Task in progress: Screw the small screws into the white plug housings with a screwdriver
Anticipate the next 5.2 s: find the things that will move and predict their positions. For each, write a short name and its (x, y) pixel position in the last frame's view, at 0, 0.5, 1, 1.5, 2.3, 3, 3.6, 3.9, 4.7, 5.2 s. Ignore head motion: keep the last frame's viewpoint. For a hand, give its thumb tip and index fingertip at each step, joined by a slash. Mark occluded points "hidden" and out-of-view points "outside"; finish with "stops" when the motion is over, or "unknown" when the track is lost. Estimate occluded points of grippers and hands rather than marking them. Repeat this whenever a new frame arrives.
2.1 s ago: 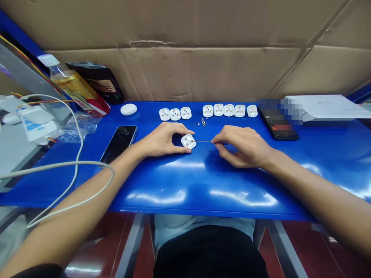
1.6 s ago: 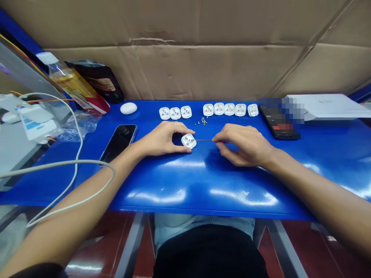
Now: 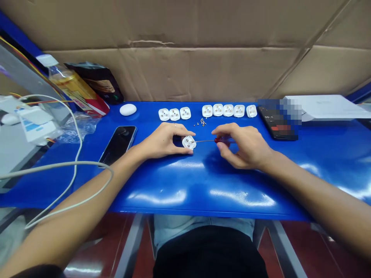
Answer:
right hand: (218, 143)/(211, 134) (214, 143)/(215, 137) (218, 144)/(214, 138) (216, 142)/(214, 135) (217, 142)/(213, 138) (214, 141)/(208, 132) (217, 140)/(210, 126) (216, 140)/(210, 129) (216, 143)/(209, 130) (217, 138)/(212, 130)

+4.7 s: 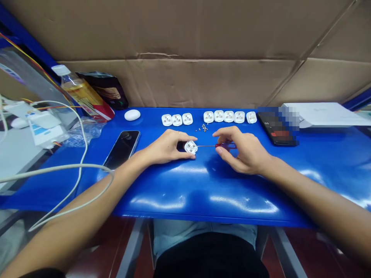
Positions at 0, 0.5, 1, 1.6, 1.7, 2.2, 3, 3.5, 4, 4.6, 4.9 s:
red-handled screwdriver: (216, 145) (215, 147) (216, 145) (213, 144) (214, 143) (226, 133) (222, 137) (221, 137) (223, 134) (213, 131) (212, 132)
white plug housing: (191, 148) (191, 147) (191, 147) (190, 147) (190, 146) (189, 139) (198, 117) stops
white plug housing: (209, 117) (209, 117) (209, 117) (209, 117) (209, 117) (209, 117) (209, 117) (209, 117) (213, 101) (189, 145) (187, 147)
left hand: (197, 157)/(200, 142) (197, 157)/(201, 141) (197, 158)/(200, 142) (198, 158)/(199, 144) (197, 157)/(199, 143) (193, 147)/(194, 134) (199, 122)/(201, 113) (203, 117)/(206, 104) (215, 111)/(217, 100) (197, 157)/(197, 138) (192, 163)/(197, 138)
right hand: (218, 148)/(211, 135) (219, 144)/(214, 136) (218, 149)/(216, 140) (215, 143)/(215, 142) (214, 141)/(214, 142) (229, 125)/(229, 128) (223, 132)/(223, 134) (222, 133)/(221, 135) (221, 132)/(223, 134) (215, 132)/(210, 128) (215, 135)/(210, 130)

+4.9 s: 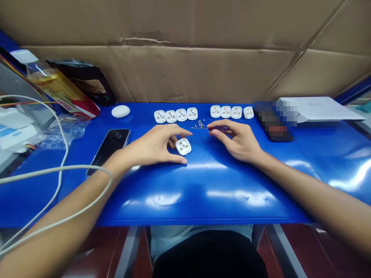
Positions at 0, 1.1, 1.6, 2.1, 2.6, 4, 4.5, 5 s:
red-handled screwdriver: (210, 129) (213, 131) (211, 133) (212, 134) (211, 136) (209, 141) stops
small metal screw: hidden (188, 129) (186, 129) (188, 134) (185, 136) (184, 142) stops
left hand: (189, 163)/(193, 135) (191, 137)/(189, 129) (188, 133)/(186, 130) (187, 134)/(190, 133) (188, 152)/(190, 132) (190, 152)/(192, 138) stops
right hand: (213, 132)/(207, 127) (217, 137)/(212, 129) (215, 138)/(211, 130) (215, 141)/(212, 134) (214, 141)/(211, 137) (213, 145)/(209, 142) stops

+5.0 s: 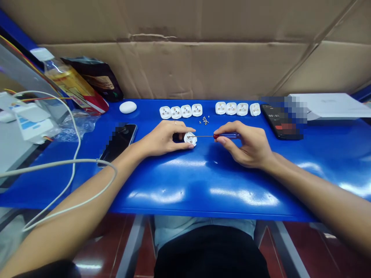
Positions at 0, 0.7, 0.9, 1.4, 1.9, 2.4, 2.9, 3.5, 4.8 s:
right hand: (218, 140)/(214, 137) (218, 141)/(214, 137) (218, 140)/(215, 136) (218, 138)/(217, 136) (218, 138)/(219, 134) (219, 137)/(219, 133) (222, 136)/(222, 128) (222, 134)/(222, 127) (219, 136)/(221, 123)

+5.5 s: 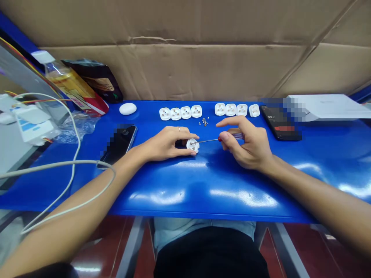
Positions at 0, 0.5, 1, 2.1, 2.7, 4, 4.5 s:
red-handled screwdriver: (219, 139) (219, 138) (219, 138) (216, 139) (222, 121) (218, 127) (217, 129)
left hand: (196, 154)/(201, 141) (196, 155)/(201, 141) (196, 155)/(201, 141) (199, 155)/(201, 144) (197, 150)/(203, 135) (194, 131)/(192, 119) (195, 128)/(190, 124)
right hand: (220, 135)/(218, 126) (220, 136)/(218, 127) (218, 137)/(218, 128) (213, 143)/(221, 142) (222, 121)/(222, 121) (221, 129)/(220, 127) (219, 133)/(219, 130)

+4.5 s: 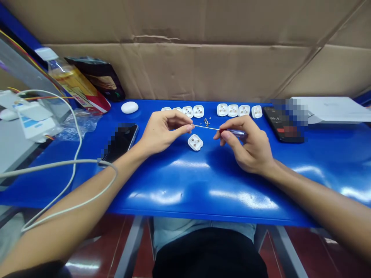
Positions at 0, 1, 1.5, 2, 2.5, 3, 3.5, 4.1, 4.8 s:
red-handled screwdriver: (220, 130) (222, 131) (222, 132) (224, 139) stops
small metal screw: (193, 125) (195, 129) (195, 130) (199, 139) stops
left hand: (198, 128)/(192, 124) (194, 132)/(196, 130) (195, 134)/(198, 125) (198, 150)/(200, 135) stops
right hand: (222, 133)/(222, 130) (223, 134)/(225, 132) (223, 134)/(225, 132) (227, 140)/(226, 141) stops

